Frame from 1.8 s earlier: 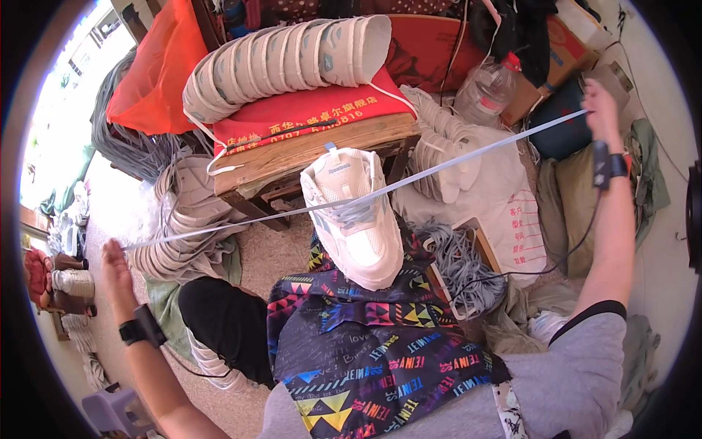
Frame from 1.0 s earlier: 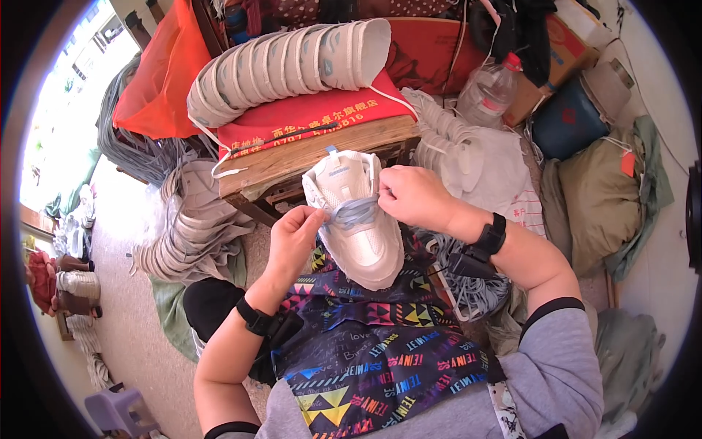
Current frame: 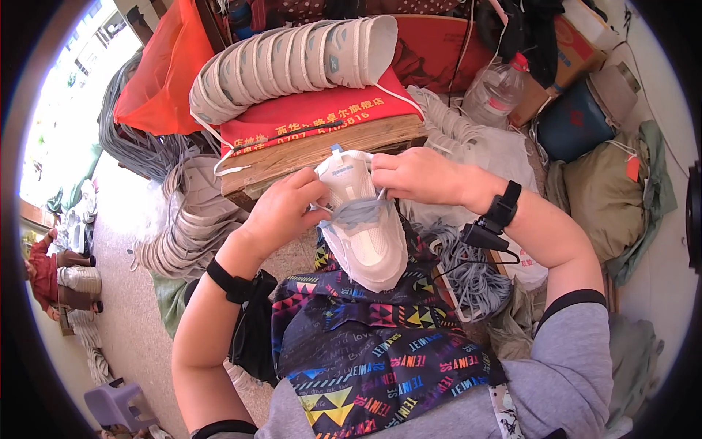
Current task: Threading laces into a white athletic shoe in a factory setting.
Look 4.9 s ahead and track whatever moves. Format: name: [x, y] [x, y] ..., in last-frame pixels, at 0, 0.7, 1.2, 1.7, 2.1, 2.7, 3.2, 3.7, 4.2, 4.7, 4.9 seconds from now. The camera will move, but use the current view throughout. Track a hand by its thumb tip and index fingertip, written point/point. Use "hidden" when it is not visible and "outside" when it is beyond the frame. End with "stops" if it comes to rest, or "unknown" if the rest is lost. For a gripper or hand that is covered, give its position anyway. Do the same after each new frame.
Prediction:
light blue shoelace: [358, 212] [349, 214] [343, 217] [343, 216] [344, 217] [347, 217] [354, 212] [360, 212] stops
left hand: [322, 216]/[320, 202] [322, 183]/[335, 191] [284, 204]/[291, 193] [313, 221]/[319, 214] [317, 221]/[323, 215] [321, 218]/[319, 213] [332, 204]/[326, 203] [334, 204]/[329, 203] [326, 206]/[322, 203] [333, 202]/[329, 200] [339, 204]/[334, 198]
right hand: [392, 197]/[386, 183] [363, 194]/[363, 197] [364, 191]/[360, 187] [361, 192]/[357, 184] [358, 193]/[353, 183] [326, 186]/[327, 176] [257, 113]/[259, 104] [368, 184]/[369, 171] [370, 192]/[372, 184] [370, 196]/[374, 188] [371, 186]/[376, 179]

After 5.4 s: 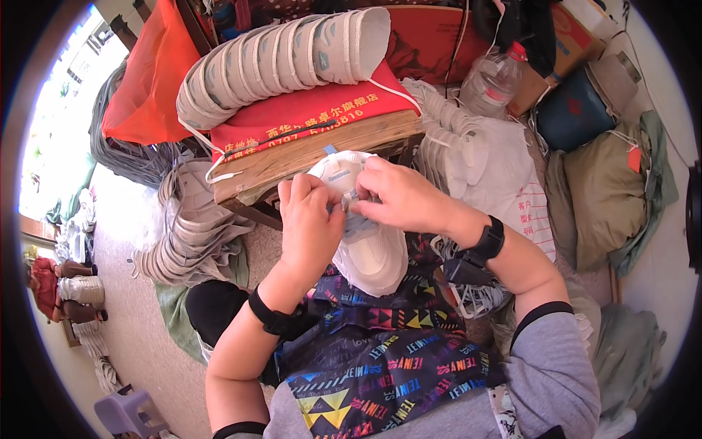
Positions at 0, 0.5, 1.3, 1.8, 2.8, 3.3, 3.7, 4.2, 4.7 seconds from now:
light blue shoelace: [358, 223] [352, 211] [354, 212] [354, 208] [344, 216] [346, 214] stops
left hand: [339, 209]/[335, 201] [224, 187]/[223, 193] [330, 226]/[324, 219] [321, 216]/[313, 204] [326, 207]/[316, 202] [315, 213]/[306, 209] [310, 222]/[301, 221] [232, 201]/[228, 223] [325, 213]/[315, 197]
right hand: [361, 203]/[369, 194] [470, 136]/[476, 134] [371, 194]/[371, 183] [406, 167]/[409, 154] [365, 221]/[367, 211] [369, 211]/[364, 201] [373, 203]/[370, 192] [385, 195]/[384, 187] [366, 204]/[369, 196]

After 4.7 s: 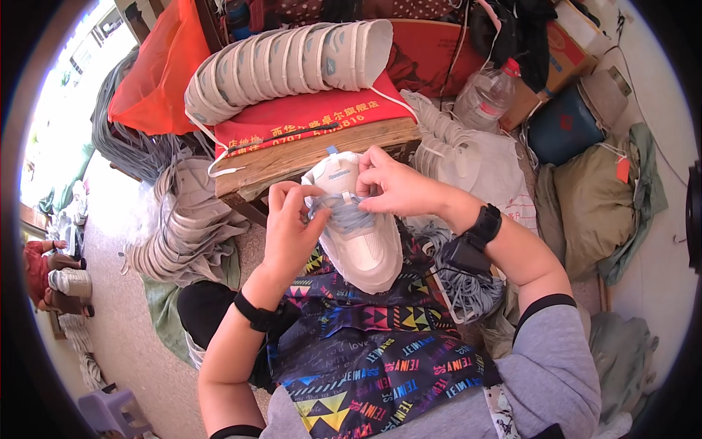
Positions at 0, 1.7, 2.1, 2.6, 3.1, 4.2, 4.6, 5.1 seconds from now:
white athletic shoe upper: [355, 224] [354, 223] [350, 223] [352, 223] [352, 224] [358, 229] [361, 244] [353, 221]
light blue shoelace: [348, 213] [349, 210] [348, 210] [350, 212] [349, 211] [349, 214] [356, 190] [348, 198]
left hand: [323, 211]/[315, 194] [129, 253]/[132, 245] [268, 195]/[269, 188] [312, 213]/[315, 217] [312, 213]/[311, 211] [327, 152]/[329, 154] [353, 177]/[375, 170] [183, 174]/[189, 169]
right hand: [364, 203]/[367, 196] [515, 163]/[514, 157] [411, 179]/[407, 174] [380, 187]/[379, 181] [383, 192]/[373, 180] [348, 192]/[349, 190] [376, 79]/[345, 92] [487, 98]/[483, 91]

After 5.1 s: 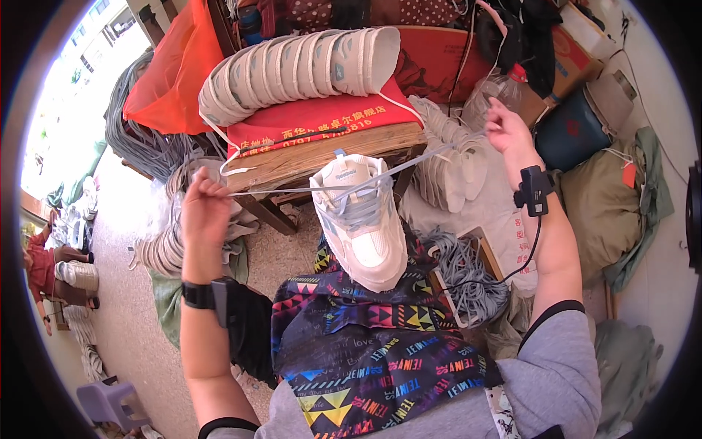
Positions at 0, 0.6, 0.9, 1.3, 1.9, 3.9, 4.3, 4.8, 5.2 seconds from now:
left hand: [196, 172]/[203, 167] [292, 202]/[295, 197] [329, 210]/[331, 200] [315, 215]/[320, 205] [185, 189]/[201, 187] [317, 206]/[318, 211] [316, 206]/[314, 207] [316, 210]/[319, 196] [329, 199]/[323, 199]
right hand: [492, 103]/[487, 97] [385, 192]/[382, 189] [378, 200]/[371, 194] [390, 189]/[385, 181] [530, 100]/[521, 87] [389, 191]/[398, 207] [390, 188]/[392, 179] [388, 186]/[385, 175] [370, 181]/[376, 181]

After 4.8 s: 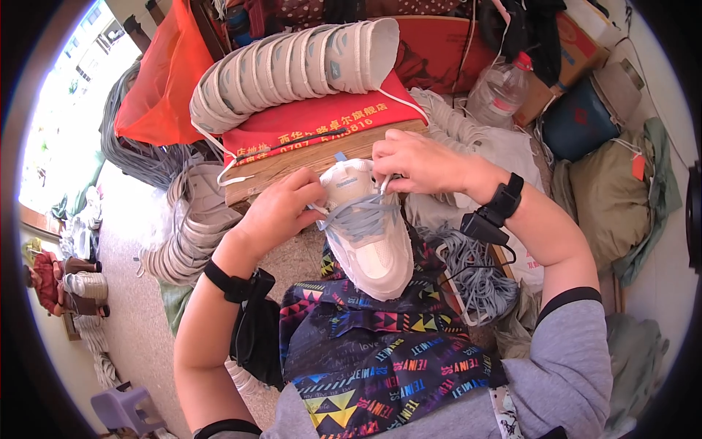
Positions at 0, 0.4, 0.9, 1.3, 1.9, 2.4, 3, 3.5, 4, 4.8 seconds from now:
white athletic shoe upper: [365, 228] [363, 229] [358, 243] [364, 229] [363, 226] [363, 227] [364, 229] [363, 227] [368, 229] [231, 0]
left hand: [317, 217]/[320, 203] [330, 205]/[324, 206] [304, 134]/[323, 131] [260, 178]/[270, 163] [306, 206]/[306, 209] [311, 210]/[309, 211] [314, 208]/[317, 191] [338, 186]/[332, 186] [331, 222]/[315, 197] [177, 299]/[178, 290]
right hand: [392, 189]/[388, 178] [373, 185]/[380, 184] [323, 150]/[315, 137] [393, 119]/[386, 126] [393, 183]/[397, 187] [389, 182]/[392, 179] [388, 186]/[379, 171] [365, 172]/[371, 174] [379, 161]/[366, 174] [213, 53]/[216, 34]

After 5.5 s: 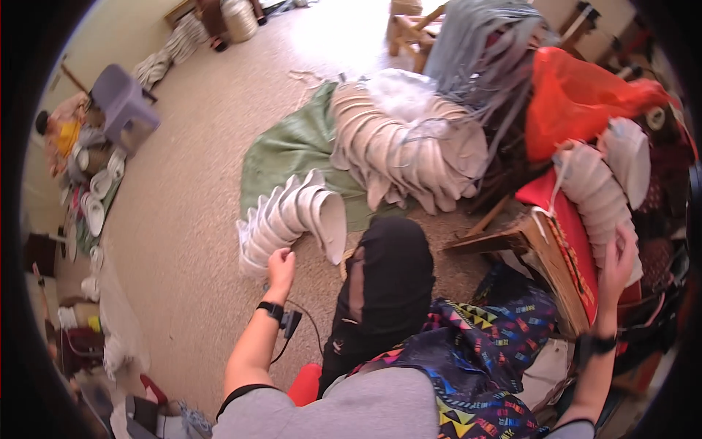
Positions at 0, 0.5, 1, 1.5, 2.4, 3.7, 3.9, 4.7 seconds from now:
white athletic shoe upper: [330, 225] [328, 229] [357, 166] [555, 325] [451, 316] [472, 334] stops
white athletic shoe upper: [310, 209] [310, 209] [343, 73] [513, 315] [537, 343] [534, 340] [540, 339] [540, 345]
left hand: [292, 252]/[288, 250] [326, 237]/[314, 241] [309, 188]/[315, 177] [511, 341]/[532, 321] [439, 294]/[436, 281] [303, 263]/[299, 260] [245, 253]/[230, 260] [281, 223]/[257, 218]
right hand: [614, 240]/[618, 226] [579, 300]/[578, 295] [544, 272]/[535, 271] [595, 318]/[575, 291] [581, 336]/[556, 324] [571, 333]/[554, 325] [575, 333]/[559, 325] [575, 336]/[560, 329]

